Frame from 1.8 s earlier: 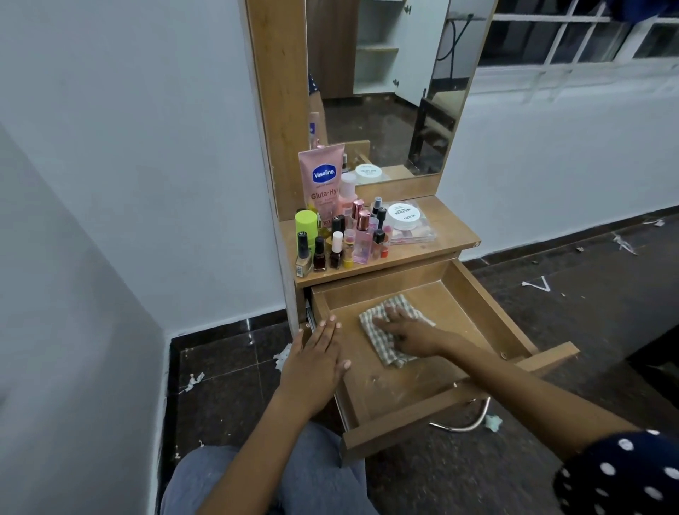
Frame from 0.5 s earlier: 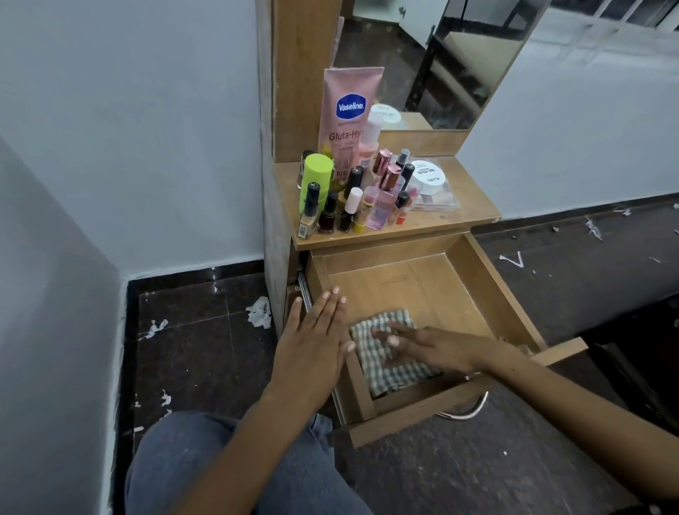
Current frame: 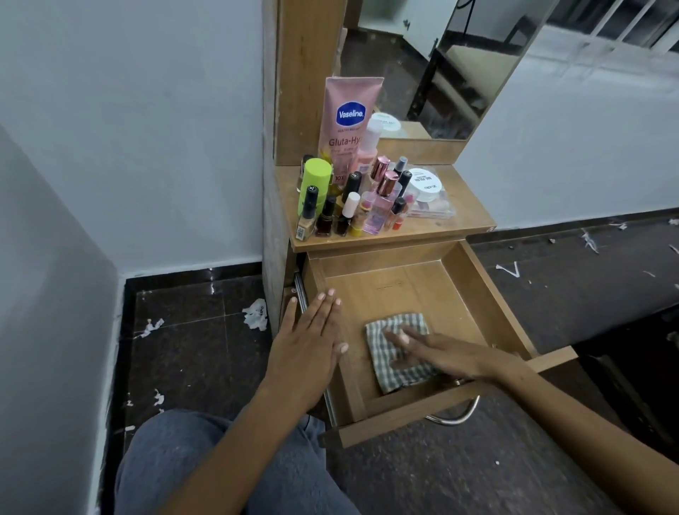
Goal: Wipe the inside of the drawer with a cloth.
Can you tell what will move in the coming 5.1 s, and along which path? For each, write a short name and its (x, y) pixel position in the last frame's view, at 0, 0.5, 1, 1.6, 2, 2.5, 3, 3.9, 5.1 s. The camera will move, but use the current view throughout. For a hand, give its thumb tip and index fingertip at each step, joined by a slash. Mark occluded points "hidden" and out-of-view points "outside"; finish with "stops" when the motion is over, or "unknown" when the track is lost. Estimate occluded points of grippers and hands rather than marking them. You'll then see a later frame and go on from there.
green checkered cloth: (401, 350) (430, 340) (418, 330) (417, 304) (448, 304) (408, 342) (461, 333) (430, 338) (434, 284)
left hand: (351, 331)/(339, 289) (347, 331)/(339, 286) (347, 332)/(339, 288) (352, 332)/(342, 288) (343, 346)/(322, 325) (349, 336)/(323, 313) (348, 337)/(321, 331) (338, 344)/(323, 313) (345, 329)/(318, 316)
right hand: (399, 335)/(387, 348) (429, 318)/(413, 354) (401, 307)/(392, 327) (367, 310)/(400, 285) (393, 300)/(445, 284) (354, 330)/(409, 315) (407, 302)/(462, 311) (385, 318)/(434, 312) (393, 284)/(422, 267)

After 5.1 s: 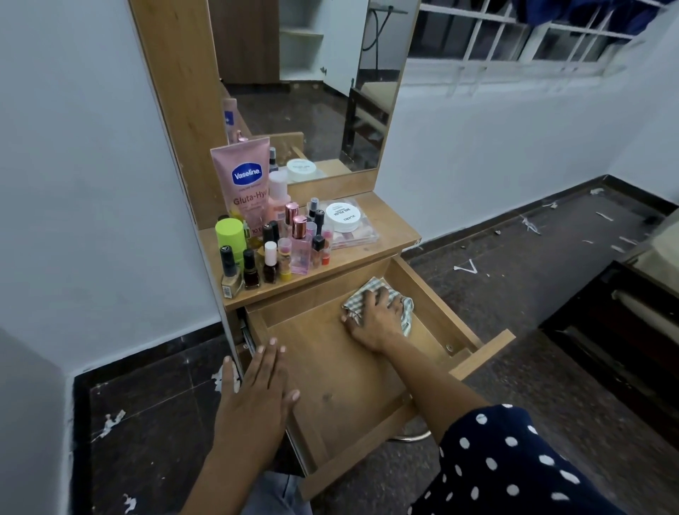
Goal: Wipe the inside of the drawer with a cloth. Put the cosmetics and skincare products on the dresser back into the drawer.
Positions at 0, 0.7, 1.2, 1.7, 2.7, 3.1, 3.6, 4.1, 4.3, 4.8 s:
green checkered cloth: (379, 305) (383, 300) (425, 325) (407, 190) (390, 215) stops
beige nail polish with black cap: (230, 273) (230, 273) (230, 273) (230, 273) (230, 273) (230, 273) (226, 278) (303, 320) (309, 327) (279, 332)
left hand: (292, 375)/(269, 368) (293, 378)/(268, 375) (289, 378)/(276, 338) (304, 377)/(274, 383) (294, 379)/(274, 339) (245, 317)/(217, 307) (238, 289)/(219, 293) (283, 351)/(276, 329) (282, 369)/(275, 337) (282, 372)/(273, 335)
right hand: (342, 314)/(367, 291) (380, 314)/(375, 300) (425, 306)/(410, 311) (428, 208)/(415, 191) (354, 301)/(345, 285) (284, 330)/(274, 319) (284, 326)/(285, 312) (292, 328)/(293, 317) (297, 330)/(305, 327) (283, 336)/(283, 339)

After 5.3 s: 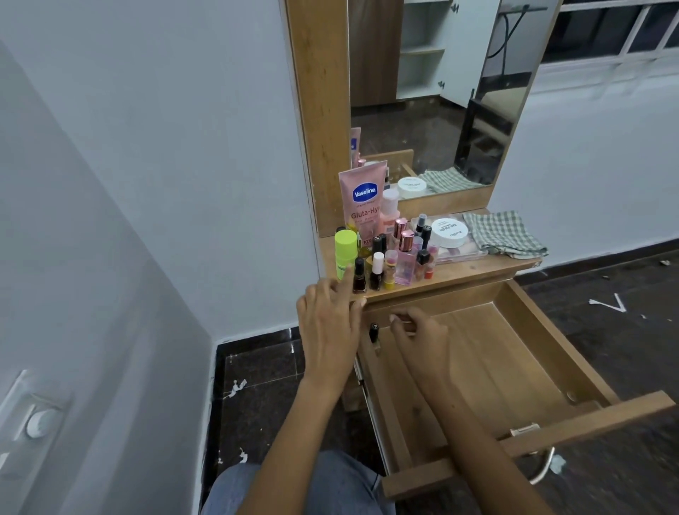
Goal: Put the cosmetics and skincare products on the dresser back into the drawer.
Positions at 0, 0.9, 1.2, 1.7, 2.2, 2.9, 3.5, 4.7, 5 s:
dark nail polish with black cap: (359, 275) (416, 312) (393, 340) (386, 340) stops
dark nail polish with white cap: (377, 271) (377, 271) (377, 271) (377, 271) (376, 273) (416, 325) (398, 335) stops
gold nail polish with black cap: (377, 248) (377, 248) (377, 248) (377, 248) (377, 248) (377, 248) (377, 248) (377, 263) (376, 288)
left hand: (359, 298)/(347, 271) (366, 321)/(361, 294) (355, 327)/(357, 311) (365, 294)/(361, 270) (375, 272)/(372, 263) (360, 310)/(358, 290) (354, 302)/(354, 285) (371, 264)/(369, 252) (380, 284)/(371, 283)
right hand: (395, 318)/(392, 313) (404, 319)/(414, 312) (395, 344)/(398, 338) (409, 335)/(403, 318) (405, 312)/(405, 301) (412, 332)/(416, 331) (414, 342)/(407, 327) (411, 323)/(406, 316) (367, 337)/(379, 305)

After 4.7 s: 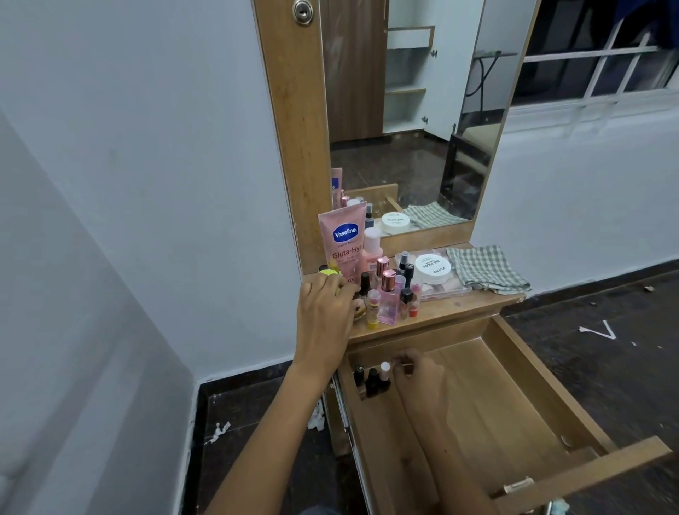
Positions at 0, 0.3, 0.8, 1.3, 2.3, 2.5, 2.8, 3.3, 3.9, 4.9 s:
gold nail polish with black cap: (359, 304) (357, 332) (420, 352) (396, 369) stops
small bottle with wide black cap: (323, 269) (323, 269) (323, 269) (323, 269) (323, 269) (323, 269) (320, 274) (295, 333) (394, 402) (367, 393)
left hand: (354, 304)/(351, 291) (361, 328)/(353, 325) (361, 353)/(354, 334) (352, 390)/(337, 363) (303, 289)/(306, 258) (298, 278)/(317, 251) (313, 276)/(324, 264) (309, 334)/(304, 325) (368, 419)/(366, 379) (368, 422)/(364, 387)
right hand: (397, 363)/(393, 355) (349, 383)/(361, 348) (406, 359)/(419, 341) (399, 378)/(399, 371) (383, 355)/(377, 342) (382, 354)/(376, 341) (382, 352)/(375, 342) (348, 365)/(363, 344) (392, 411)/(390, 400) (399, 379)/(398, 372)

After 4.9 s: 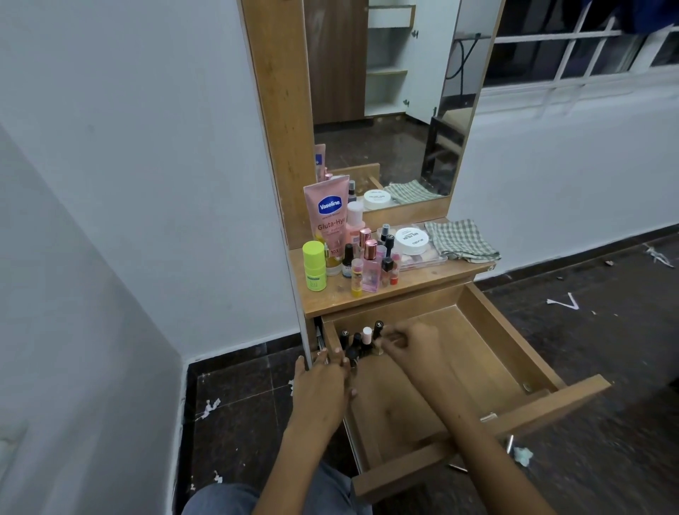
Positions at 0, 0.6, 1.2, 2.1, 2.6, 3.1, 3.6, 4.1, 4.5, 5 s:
green nail polish with black cap: (388, 246) (388, 246) (404, 256) (391, 347) (364, 361) stops
red and pink lip balm tube: (395, 270) (395, 270) (396, 271) (428, 393) (430, 387) (433, 382) (408, 269) (399, 271) stops
left hand: (353, 379)/(349, 350) (353, 383)/(344, 363) (355, 383)/(342, 354) (362, 379)/(351, 360) (359, 379)/(352, 356) (361, 380)/(352, 356) (359, 378)/(348, 353) (360, 377)/(350, 353) (355, 335)/(357, 314) (325, 261)/(343, 223)
right hand: (382, 340)/(381, 335) (417, 257)/(388, 235) (418, 255)/(419, 246) (398, 341)/(393, 334) (369, 357)/(364, 341) (416, 355)/(426, 363) (404, 267)/(414, 254) (398, 284)/(404, 264) (382, 321)/(383, 316) (371, 324)/(372, 312)

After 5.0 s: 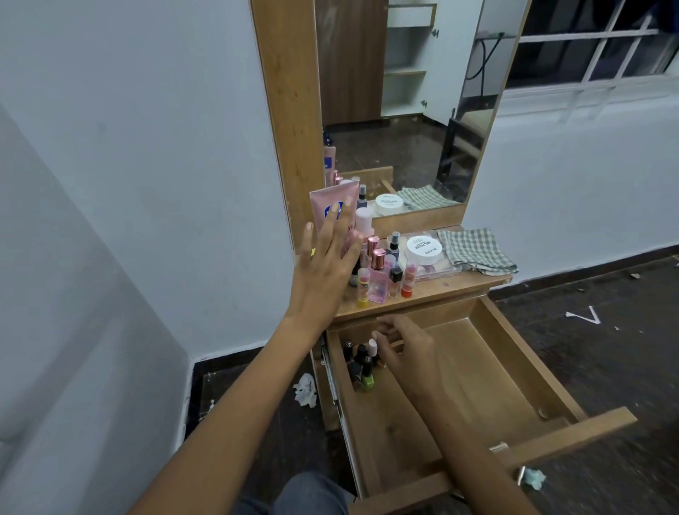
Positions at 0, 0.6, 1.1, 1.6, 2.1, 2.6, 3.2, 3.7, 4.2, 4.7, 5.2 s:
grey nail polish with black cap: (354, 273) (354, 273) (352, 272) (347, 290) (399, 344) (386, 372) stops
left hand: (331, 268)/(351, 230) (339, 263)/(355, 232) (333, 261)/(341, 242) (326, 292)/(324, 272) (363, 364)/(357, 338) (356, 393)/(349, 355) (360, 398)/(349, 356) (360, 398)/(348, 368) (360, 397)/(349, 361) stops
right hand: (377, 336)/(378, 324) (378, 334)/(380, 323) (378, 334)/(379, 326) (369, 335)/(380, 320) (389, 354)/(395, 342) (382, 375)/(382, 371) (391, 377)/(390, 367) (436, 287)/(437, 277) (398, 258)/(382, 244) (395, 258)/(377, 250) (394, 248)/(379, 240)

